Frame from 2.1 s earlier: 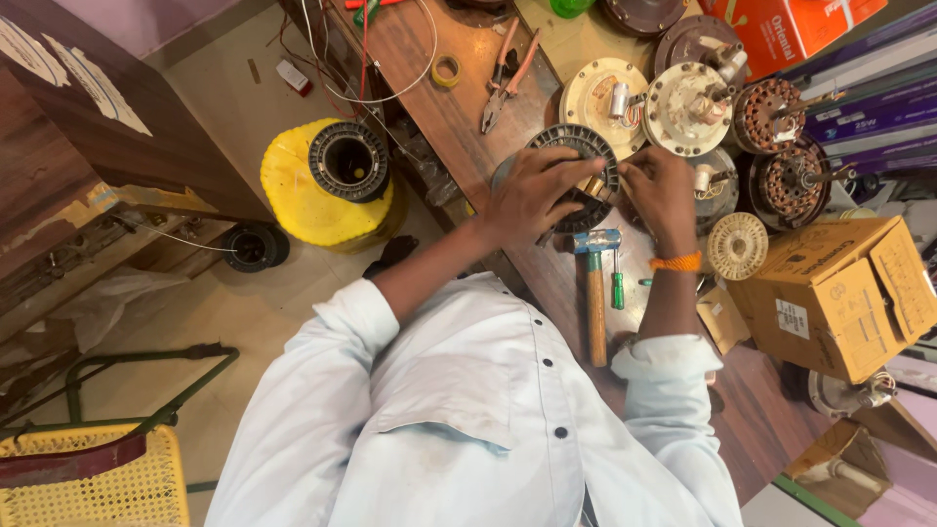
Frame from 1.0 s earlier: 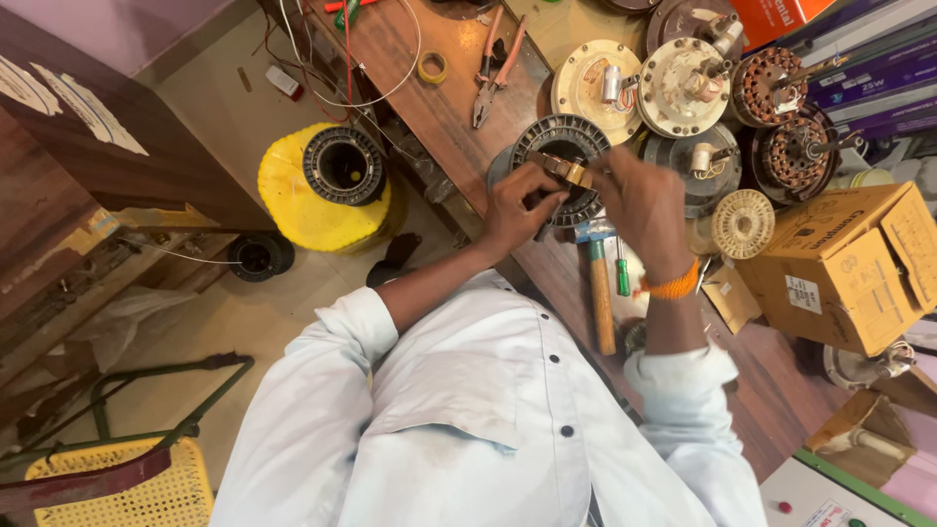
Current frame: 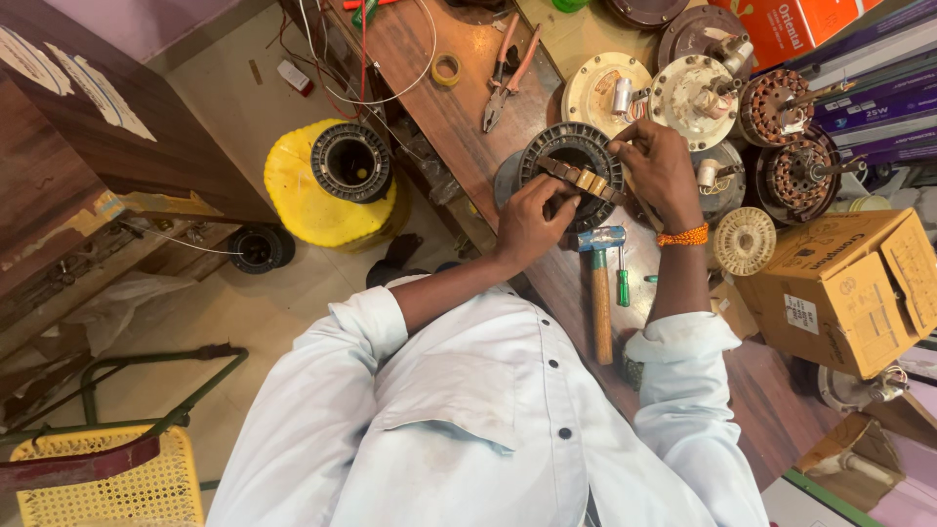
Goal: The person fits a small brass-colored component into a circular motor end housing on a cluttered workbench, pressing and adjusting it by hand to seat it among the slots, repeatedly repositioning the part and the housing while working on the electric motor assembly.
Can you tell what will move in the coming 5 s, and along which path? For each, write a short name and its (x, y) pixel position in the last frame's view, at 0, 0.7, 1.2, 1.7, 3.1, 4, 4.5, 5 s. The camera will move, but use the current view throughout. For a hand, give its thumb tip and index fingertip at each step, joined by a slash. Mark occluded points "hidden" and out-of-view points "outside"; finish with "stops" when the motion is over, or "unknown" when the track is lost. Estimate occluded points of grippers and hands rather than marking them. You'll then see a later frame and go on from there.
left hand: (577, 201)/(568, 198) (572, 200)/(603, 154) (565, 198)/(585, 172) (566, 195)/(586, 171) (564, 205)/(559, 202) (560, 192)/(594, 135) (555, 200)/(580, 180) (558, 204)/(553, 200)
right hand: (611, 147)/(620, 151) (645, 169)/(643, 170) (585, 220)/(588, 226) (594, 218)/(593, 223) (602, 192)/(606, 193) (631, 188)/(629, 187) (551, 233)/(550, 228) (603, 168)/(598, 159)

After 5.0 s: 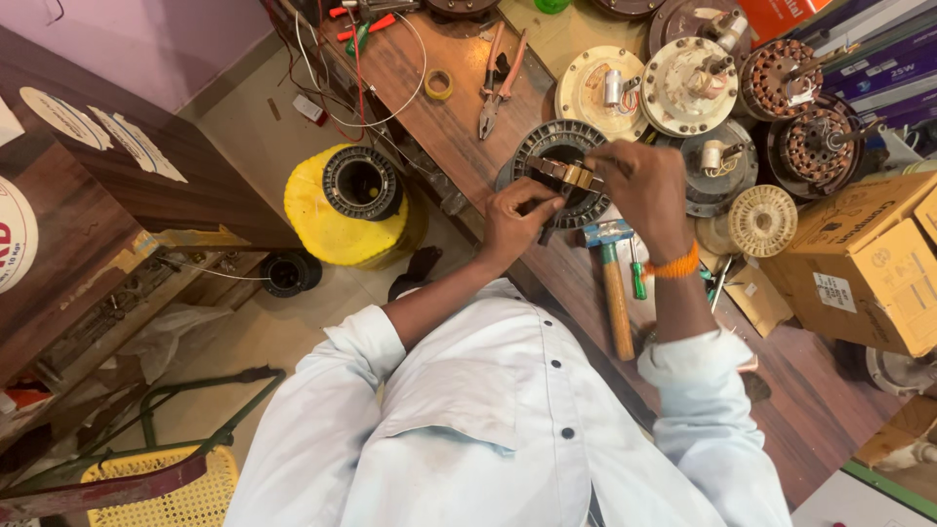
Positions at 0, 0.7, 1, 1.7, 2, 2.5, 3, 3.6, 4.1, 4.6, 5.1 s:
left hand: (560, 202)/(556, 199) (564, 200)/(568, 140) (551, 189)/(577, 129) (560, 220)/(564, 210) (555, 198)/(551, 192) (560, 184)/(550, 181) (563, 188)/(591, 120) (553, 190)/(574, 139) outside outside (500, 204)/(509, 181)
right hand: (600, 162)/(593, 154) (628, 169)/(627, 175) (599, 198)/(600, 198) (568, 231)/(567, 224) (588, 167)/(585, 163) (594, 144)/(597, 138) (606, 186)/(606, 183) (571, 230)/(568, 223) (568, 260)/(569, 254) (566, 290)/(567, 285) (552, 295)/(555, 292)

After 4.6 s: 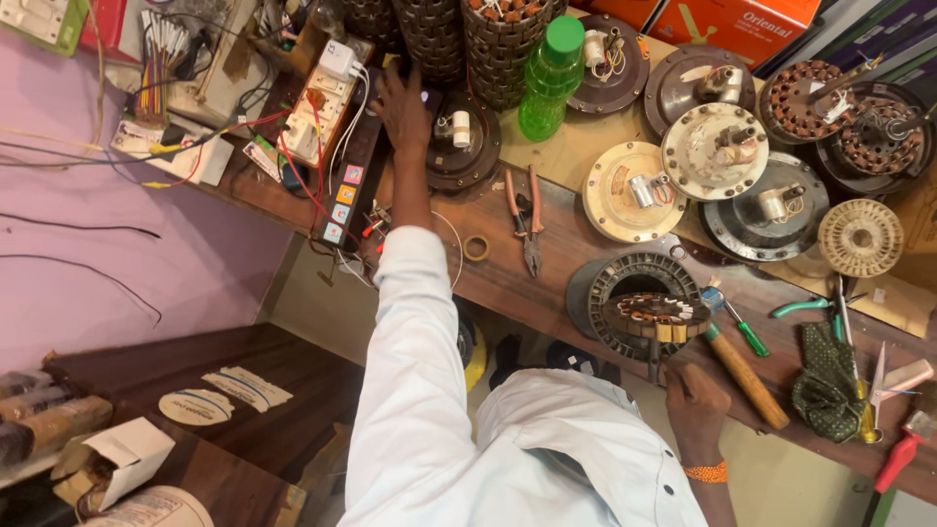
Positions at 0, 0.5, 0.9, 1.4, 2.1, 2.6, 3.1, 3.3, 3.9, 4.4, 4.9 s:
motor stator with brass-colored strips and shaft: (665, 319) (665, 319) (665, 319) (638, 303) (644, 305) (634, 290) (632, 287) (630, 287) (615, 278) (636, 292) (635, 286)
left hand: (418, 89)/(418, 39) (582, 354)/(582, 332) (630, 363)/(661, 343) (625, 299)/(615, 295) (624, 302)/(615, 291) (605, 291)/(625, 250) (608, 299)/(632, 251) (614, 278)/(625, 241) (620, 268)/(619, 260) (597, 313)/(628, 305) (633, 342)/(641, 321)
right hand: (669, 368)/(668, 363) (658, 378)/(659, 376) (650, 357)/(652, 353) (657, 299)/(650, 293) (654, 222)/(651, 218) (656, 313)/(650, 307) (670, 286)/(668, 285) (665, 291)/(661, 291) (638, 335)/(644, 323) (636, 344)/(636, 336) (659, 345)/(662, 341)

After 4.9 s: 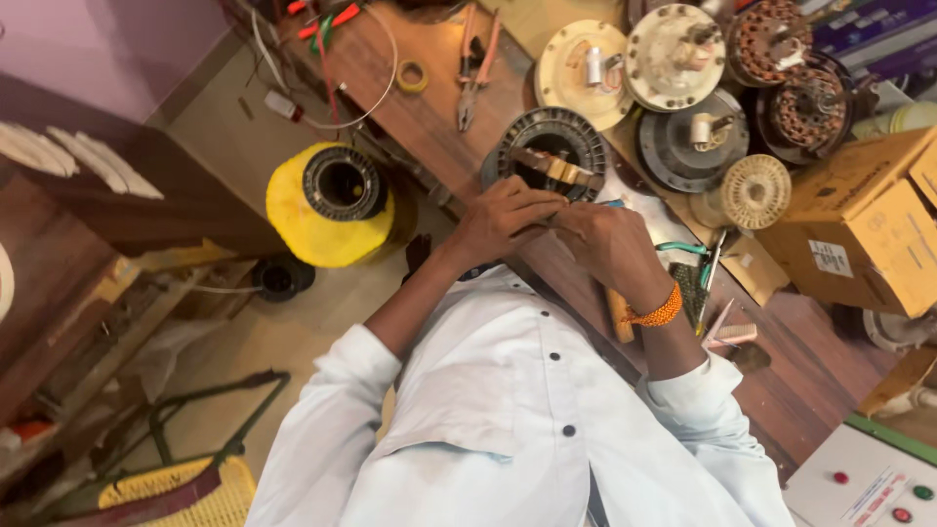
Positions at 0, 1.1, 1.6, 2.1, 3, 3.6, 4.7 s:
left hand: (537, 230)/(552, 207) (550, 187)/(569, 126) (550, 183)/(572, 124) (550, 181)/(566, 146) (538, 185)/(535, 183) (546, 188)/(538, 164) (545, 182)/(562, 145)
right hand: (559, 231)/(564, 228) (613, 174)/(615, 167) (575, 192)/(575, 186) (554, 217)/(552, 208) (572, 140)/(575, 138) (600, 134)/(603, 133) (583, 186)/(583, 183)

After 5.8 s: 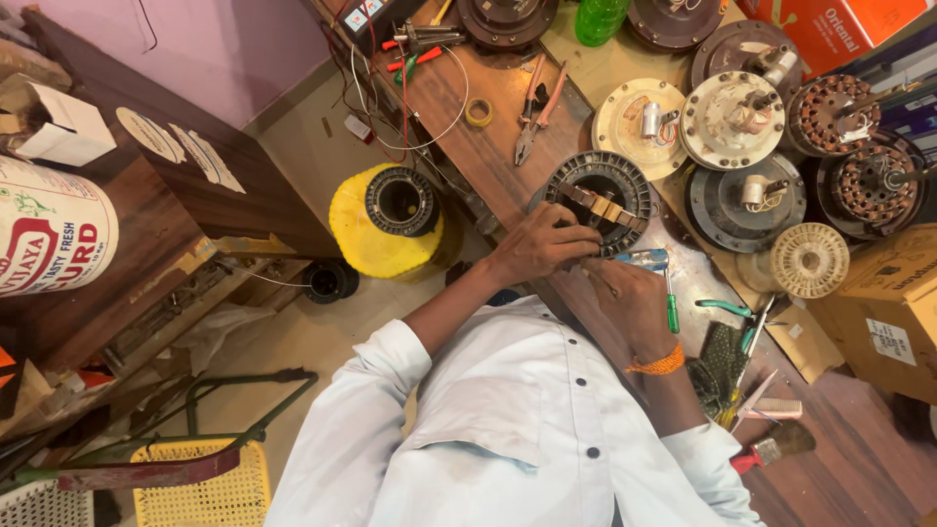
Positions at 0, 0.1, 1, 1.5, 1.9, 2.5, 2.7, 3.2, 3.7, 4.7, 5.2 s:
left hand: (576, 260)/(591, 247) (587, 253)/(589, 238) (594, 222)/(586, 221) (591, 226)/(591, 201) (580, 221)/(620, 172) (587, 232)/(608, 226) (586, 258)/(587, 247) (599, 211)/(592, 214) (599, 221)/(619, 183) (584, 229)/(614, 195) (589, 226)/(616, 198)
right hand: (591, 273)/(589, 265) (595, 272)/(589, 260) (630, 182)/(633, 181) (687, 203)/(688, 200) (654, 255)/(655, 252) (576, 275)/(574, 273) (592, 277)/(589, 271) (630, 180)/(631, 173) (655, 219)/(653, 219) (627, 224)/(630, 225) (616, 241)/(613, 235)

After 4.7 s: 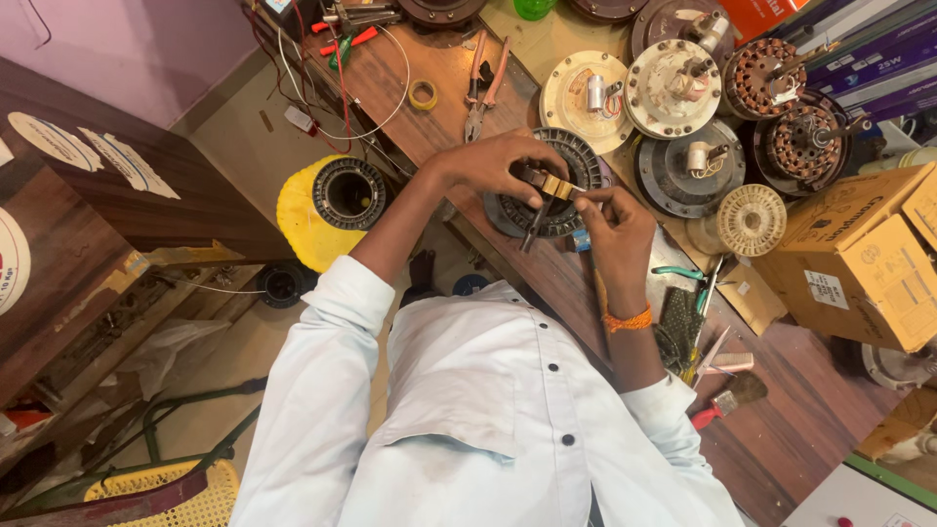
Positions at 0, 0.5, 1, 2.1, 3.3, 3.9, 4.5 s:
left hand: (537, 209)/(563, 172) (542, 205)/(566, 175) (537, 216)/(548, 198) (552, 188)/(543, 191) (540, 197)/(558, 168) (536, 223)/(553, 211) (543, 202)/(540, 199)
right hand: (577, 200)/(581, 200) (569, 218)/(565, 212) (562, 237)/(556, 234) (596, 171)/(596, 169) (595, 198)/(592, 190) (547, 246)/(542, 239) (571, 163)/(572, 156)

